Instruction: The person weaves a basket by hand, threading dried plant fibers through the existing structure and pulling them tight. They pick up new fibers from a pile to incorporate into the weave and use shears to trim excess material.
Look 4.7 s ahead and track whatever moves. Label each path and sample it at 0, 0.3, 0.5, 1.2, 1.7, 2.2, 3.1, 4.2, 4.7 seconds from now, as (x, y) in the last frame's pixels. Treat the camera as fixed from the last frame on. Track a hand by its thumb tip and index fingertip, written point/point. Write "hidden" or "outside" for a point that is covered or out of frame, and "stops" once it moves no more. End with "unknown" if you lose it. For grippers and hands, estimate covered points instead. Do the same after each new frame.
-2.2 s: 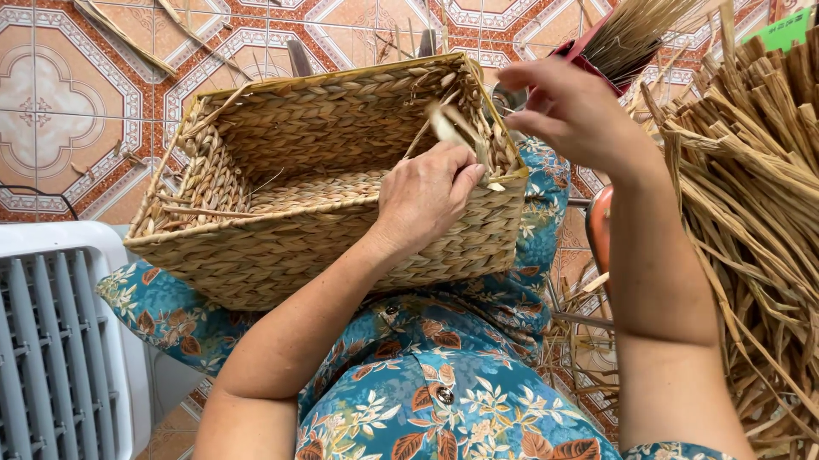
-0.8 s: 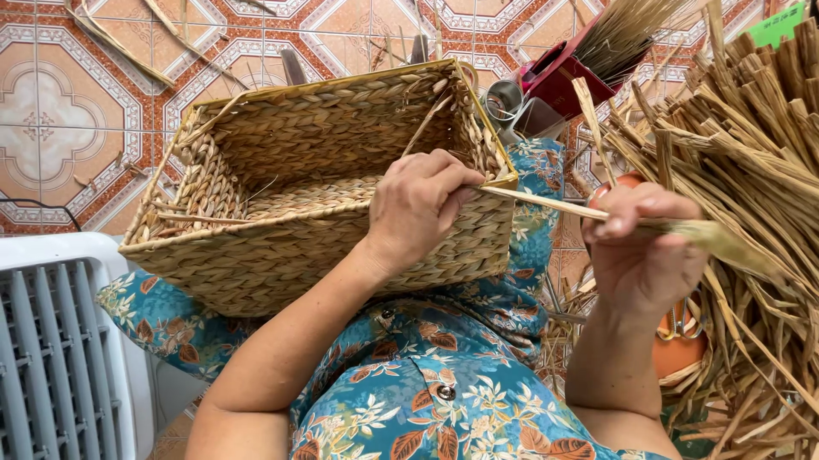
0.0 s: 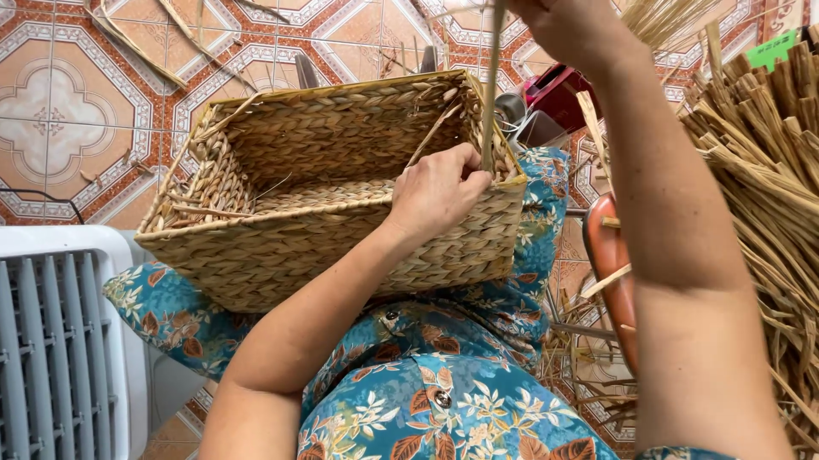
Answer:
dried plant fiber strand: (564, 114) (546, 82) (535, 63) (505, 86) (480, 111) (517, 206) (623, 310) (554, 60) (525, 83)
left hand: (483, 172)/(477, 173) (488, 175)/(481, 169) (508, 184)/(497, 175) (507, 194)/(492, 177) (492, 176)/(482, 178) (491, 177)/(479, 181) (488, 195)/(488, 188) (503, 169)/(496, 171) (506, 196)/(488, 181)

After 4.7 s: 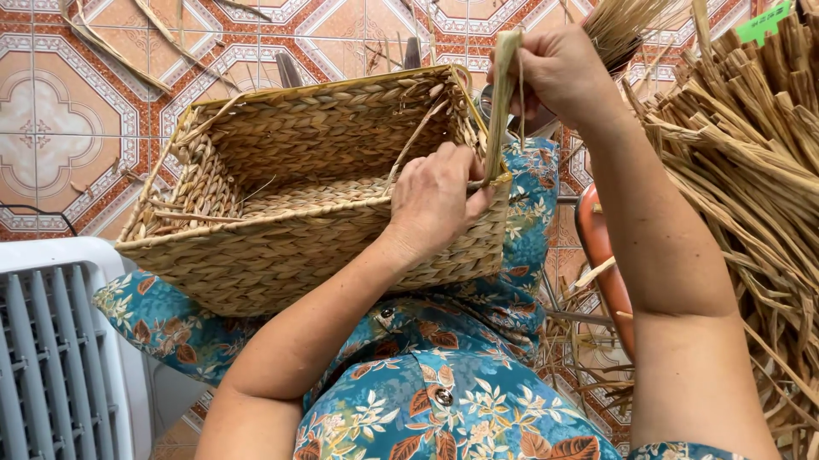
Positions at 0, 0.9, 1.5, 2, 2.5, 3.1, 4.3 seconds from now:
rectangular woven basket: (322, 192) (327, 187) (329, 187) (324, 191) (323, 195) (328, 194) (354, 195)
dried plant fiber strand: (504, 77) (479, 105) (471, 114) (465, 139) (599, 286) (648, 290) (672, 262)
left hand: (491, 192)/(472, 178) (497, 194)/(480, 174) (494, 184)/(480, 168) (489, 175)/(473, 180) (487, 178)/(468, 185) (484, 199)/(488, 187) outside/(227, 3)
right hand: (506, 39)/(499, 70) (486, 114)/(476, 106) (482, 140)/(469, 133) (493, 202)/(501, 184) (516, 233)/(516, 199) (592, 269)/(577, 256) (661, 265)/(643, 234)

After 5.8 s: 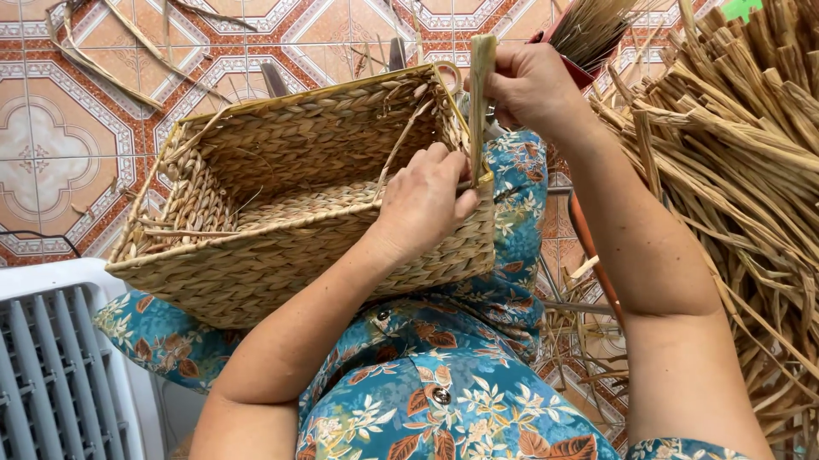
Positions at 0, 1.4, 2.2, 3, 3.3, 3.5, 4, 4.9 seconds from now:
dried plant fiber strand: (480, 83) (625, 232) (529, 68) (499, 91) (477, 112) (473, 119) (479, 113) (466, 116)
left hand: (473, 196)/(460, 178) (470, 176)/(453, 184) (474, 193)/(471, 181) (472, 199)/(456, 177) (471, 199)/(456, 174) (473, 200)/(458, 175) (477, 200)/(468, 182) (484, 173)/(470, 175)
right hand: (469, 70)/(470, 87) (815, 318)/(787, 293) (545, 16)/outside (477, 75)/(474, 93) (456, 93)/(461, 115) (451, 97)/(452, 115) (459, 87)/(467, 108) (512, 130)/(516, 113)

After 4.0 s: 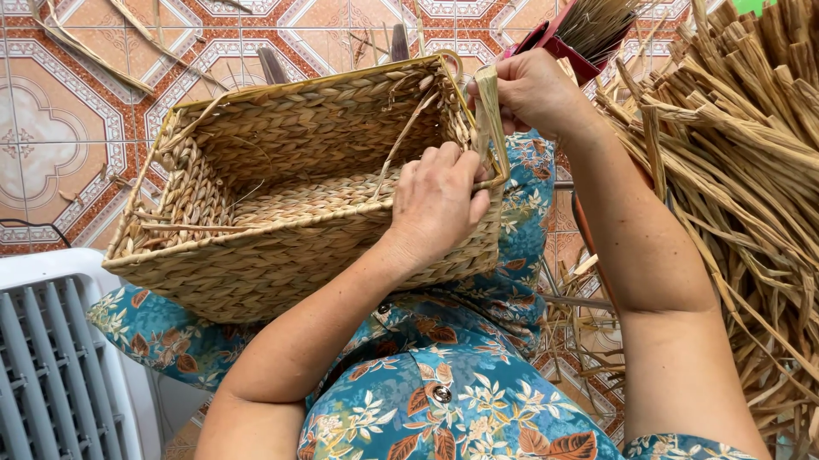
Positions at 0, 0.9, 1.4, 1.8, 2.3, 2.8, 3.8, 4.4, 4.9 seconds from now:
rectangular woven basket: (314, 192) (313, 193) (315, 194) (315, 194) (310, 194) (312, 205) (319, 225) (314, 162) (313, 180)
dried plant fiber strand: (489, 109) (478, 112) (585, 219) (621, 192) (603, 112) (549, 131) (518, 92) (386, 216) (373, 172)
left hand: (485, 197)/(477, 179) (494, 171)/(479, 172) (486, 172)/(469, 173) (487, 175)/(467, 178) (475, 198)/(459, 189) (417, 193)/(408, 190) (439, 252)/(409, 262) (211, 235)/(232, 241) (274, 270)/(266, 258)
right hand: (469, 82)/(476, 103) (524, 127)/(529, 110) (631, 217)/(648, 217) (551, 207)/(533, 202) (602, 109)/(586, 113) (535, 131)/(523, 131) (518, 91)/(483, 97) (379, 228)/(367, 225) (376, 163)/(384, 114)

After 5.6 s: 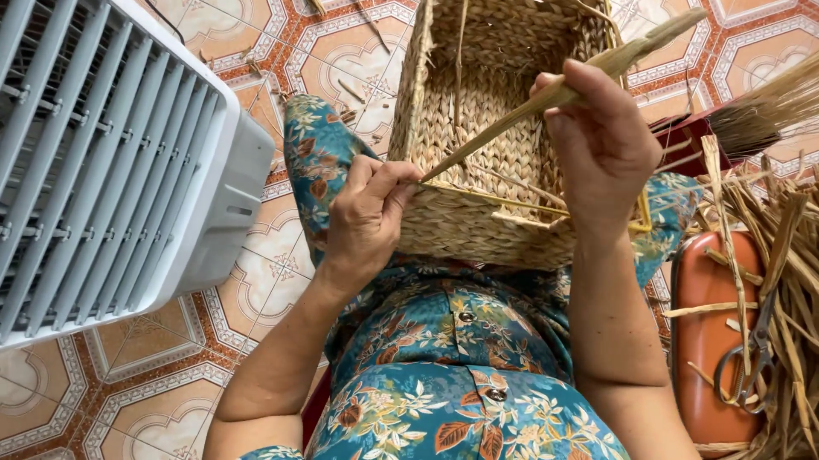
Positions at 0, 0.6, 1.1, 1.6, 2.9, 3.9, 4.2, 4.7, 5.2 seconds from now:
rectangular woven basket: (505, 128) (523, 126) (531, 121) (532, 121) (528, 120) (529, 118) (529, 118) (529, 117) (535, 118)
dried plant fiber strand: (561, 92) (460, 101) (440, 117) (428, 127) (437, 134) (433, 277) (471, 288) (451, 67) (450, 115)
left hand: (413, 186)/(416, 172) (405, 186)/(404, 171) (426, 193)/(420, 174) (421, 192)/(408, 162) (406, 177)/(408, 168) (414, 202)/(424, 171) (408, 189)/(421, 168) (420, 171)/(415, 164) (433, 195)/(423, 176)
right hand: (562, 104)/(587, 60) (483, 63)/(469, 76) (452, 98)/(442, 105) (434, 111)/(432, 121) (419, 197)/(427, 192) (425, 287)/(421, 271) (446, 282)/(443, 270) (473, 42)/(447, 36) (456, 84)/(446, 102)

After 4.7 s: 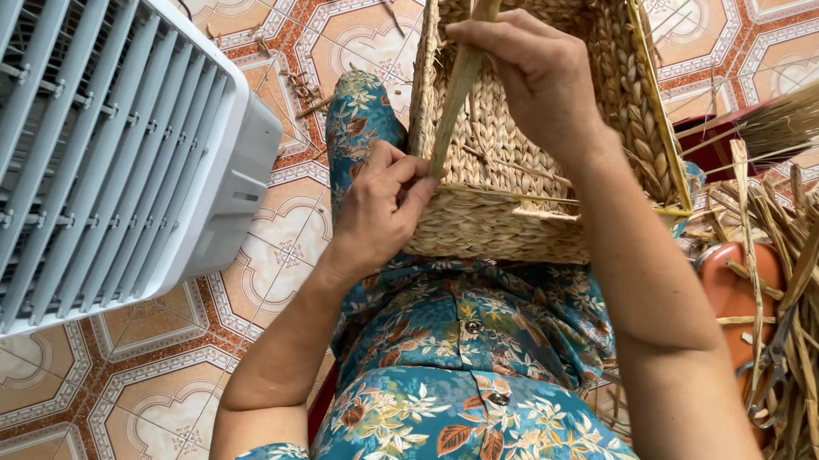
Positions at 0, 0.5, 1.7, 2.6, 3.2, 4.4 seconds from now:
dried plant fiber strand: (465, 70) (461, 118) (445, 138) (486, 265) (495, 274) (459, 133)
left hand: (429, 175)/(425, 167) (443, 199)/(433, 179) (429, 173)/(424, 172) (429, 174)/(416, 163) (438, 194)/(451, 178) (445, 199)/(432, 172)
right hand: (487, 45)/(461, 39) (468, 87)/(457, 105) (446, 200)/(456, 183) (468, 256)/(458, 242) (466, 265)/(461, 241) (467, 111)/(459, 119)

